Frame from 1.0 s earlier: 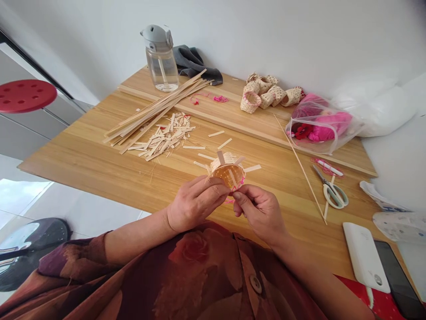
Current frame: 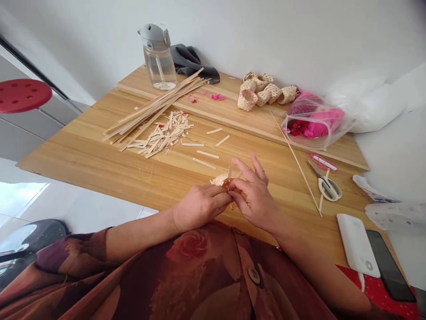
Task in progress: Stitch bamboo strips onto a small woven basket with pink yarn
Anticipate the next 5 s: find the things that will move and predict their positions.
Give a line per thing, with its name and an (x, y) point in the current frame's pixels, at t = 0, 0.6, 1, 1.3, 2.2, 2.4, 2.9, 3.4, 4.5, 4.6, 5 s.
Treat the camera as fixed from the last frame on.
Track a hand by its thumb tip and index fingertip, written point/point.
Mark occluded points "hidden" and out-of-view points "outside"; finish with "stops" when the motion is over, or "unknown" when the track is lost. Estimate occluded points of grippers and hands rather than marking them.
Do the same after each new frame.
small woven bamboo basket with loose strip ends: (224, 182) (233, 201) (232, 200) (230, 213) (228, 176) (228, 174) (228, 184) (233, 218) (230, 218) stops
yellow needle with pink yarn: (230, 188) (237, 195) (259, 183) (256, 179) (232, 195) (232, 188) (244, 187) (279, 157) (242, 193) (240, 190) (238, 197)
left hand: (229, 203)/(228, 204) (233, 216)/(230, 220) (234, 210)/(231, 210) (235, 209)/(228, 206) (228, 175)/(221, 179) (229, 175)/(221, 179) (230, 180)/(221, 183) (237, 213)/(231, 211) (235, 215)/(230, 212) (236, 216)/(229, 212) (234, 218)/(225, 214)
right hand: (232, 190)/(230, 193) (237, 187)/(234, 191) (262, 174)/(257, 182) (249, 183)/(253, 184) (231, 189)/(228, 188) (233, 188)/(229, 188) (241, 188)/(240, 187) (266, 158)/(269, 164) (235, 206)/(247, 205) (231, 207)/(245, 200) (228, 201)/(241, 205)

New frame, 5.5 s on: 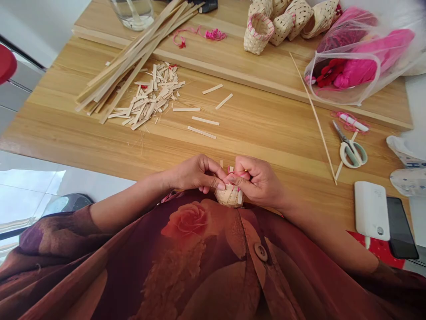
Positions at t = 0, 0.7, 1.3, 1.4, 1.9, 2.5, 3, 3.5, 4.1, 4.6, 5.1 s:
small woven bamboo basket with loose strip ends: (229, 194) (222, 191) (226, 180) (227, 180) (237, 188) (232, 129) (228, 129) (230, 134) (222, 130) (220, 132) (223, 150)
yellow needle with pink yarn: (238, 173) (239, 198) (237, 217) (239, 216) (302, 101) (254, 184) (228, 154) (224, 144) (228, 153) (230, 159) (230, 176)
left hand: (230, 191)/(228, 188) (231, 184)/(230, 185) (232, 191)/(230, 190) (232, 195)/(229, 192) (233, 200)/(231, 200) (223, 126)/(216, 132) (223, 133)/(211, 132) (226, 139)/(215, 139) (221, 155)/(225, 156) (218, 158)/(225, 157) (227, 175)/(233, 172)
right hand: (228, 178)/(248, 182) (231, 195)/(238, 201) (224, 204)/(230, 208) (225, 207)/(234, 211) (294, 81)/(262, 99) (250, 197)/(235, 240) (229, 164)/(216, 160) (224, 150)/(219, 162) (227, 157)/(228, 172) (230, 163)/(226, 176) (235, 157)/(230, 157)

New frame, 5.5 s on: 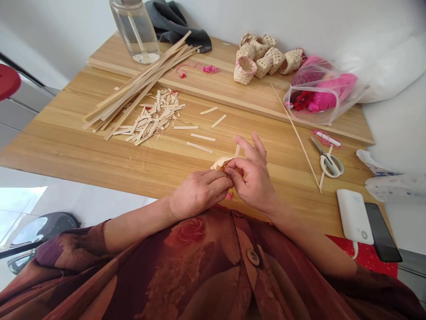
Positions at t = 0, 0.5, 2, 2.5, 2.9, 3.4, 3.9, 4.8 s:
small woven bamboo basket with loose strip ends: (224, 166) (233, 172) (231, 203) (229, 206) (231, 204) (232, 206) (233, 205) (235, 204)
yellow needle with pink yarn: (230, 188) (238, 167) (250, 164) (250, 163) (253, 163) (253, 165) (253, 165) (257, 167)
left hand: (227, 187)/(229, 188) (226, 187)/(228, 190) (232, 199)/(227, 196) (224, 206)/(229, 197) (224, 208)/(227, 199) (228, 207)/(227, 198) (232, 198)/(229, 195) (238, 194)/(235, 194)
right hand: (229, 167)/(229, 173) (238, 158)/(241, 163) (225, 165)/(249, 174) (231, 167)/(248, 177) (235, 166)/(251, 176) (235, 167)/(251, 177) (235, 166)/(250, 176) (238, 162)/(251, 177)

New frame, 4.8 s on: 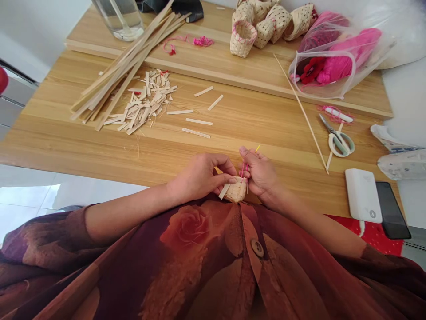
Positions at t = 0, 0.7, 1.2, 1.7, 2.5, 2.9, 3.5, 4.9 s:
small woven bamboo basket with loose strip ends: (234, 188) (234, 190) (230, 191) (231, 189) (235, 191) (233, 190) (233, 191) (216, 142)
yellow needle with pink yarn: (258, 148) (257, 148) (254, 147) (251, 148) (253, 149) (252, 149) (248, 142) (250, 213)
left hand: (237, 179)/(234, 179) (236, 181)/(232, 181) (229, 184)/(226, 179) (230, 184)/(225, 180) (234, 187)/(227, 183) (233, 182)/(228, 179) (235, 187)/(231, 184) (207, 167)/(221, 167)
right hand: (237, 145)/(251, 160) (236, 144)/(252, 160) (234, 146)/(250, 161) (238, 145)/(248, 160) (239, 148)/(250, 164) (237, 150)/(248, 163) (236, 145)/(245, 160) (229, 216)/(260, 213)

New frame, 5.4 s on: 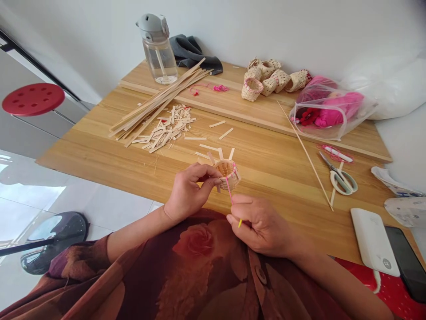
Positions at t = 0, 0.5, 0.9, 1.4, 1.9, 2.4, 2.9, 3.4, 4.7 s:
small woven bamboo basket with loose strip ends: (226, 174) (229, 178) (230, 177) (229, 174) (227, 175) (227, 172) (222, 166) (224, 166) (225, 209)
yellow needle with pink yarn: (240, 223) (235, 210) (238, 199) (240, 191) (230, 176) (229, 174) (230, 176) (226, 173) (266, 179)
left hand: (220, 178)/(220, 179) (225, 176)/(223, 174) (224, 173)/(226, 167) (223, 170)/(223, 167) (222, 171)/(224, 167) (223, 171)/(225, 168) (219, 174)/(230, 172) (215, 179)/(232, 177) (233, 202)/(238, 204)
right hand: (231, 219)/(249, 229) (229, 208)/(244, 220) (236, 200)/(248, 210) (236, 195)/(237, 199) (238, 182)/(232, 180) (233, 180)/(235, 187) (230, 178)/(233, 185) (230, 178)/(231, 191) (251, 190)/(271, 182)

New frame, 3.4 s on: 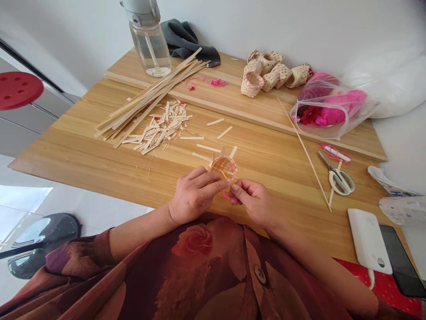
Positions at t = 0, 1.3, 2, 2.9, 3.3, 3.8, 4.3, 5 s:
small woven bamboo basket with loose strip ends: (224, 171) (225, 218) (232, 218) (235, 185) (237, 176) (229, 157) (232, 162) (227, 159)
yellow needle with pink yarn: (225, 177) (268, 184) (249, 170) (220, 238) (212, 219) (222, 184) (226, 170) (230, 179)
left hand: (214, 185)/(232, 182) (234, 211)/(238, 212) (235, 214)/(230, 207) (231, 183)/(226, 179) (233, 179)/(224, 174) (223, 162)/(214, 159) (227, 171)/(217, 167) (220, 184)/(232, 178)
right hand: (229, 184)/(231, 196) (252, 196)/(273, 188) (226, 177)/(251, 183) (217, 220)/(223, 228) (220, 208)/(220, 213) (231, 193)/(220, 179) (227, 179)/(227, 187) (228, 182)/(225, 190)

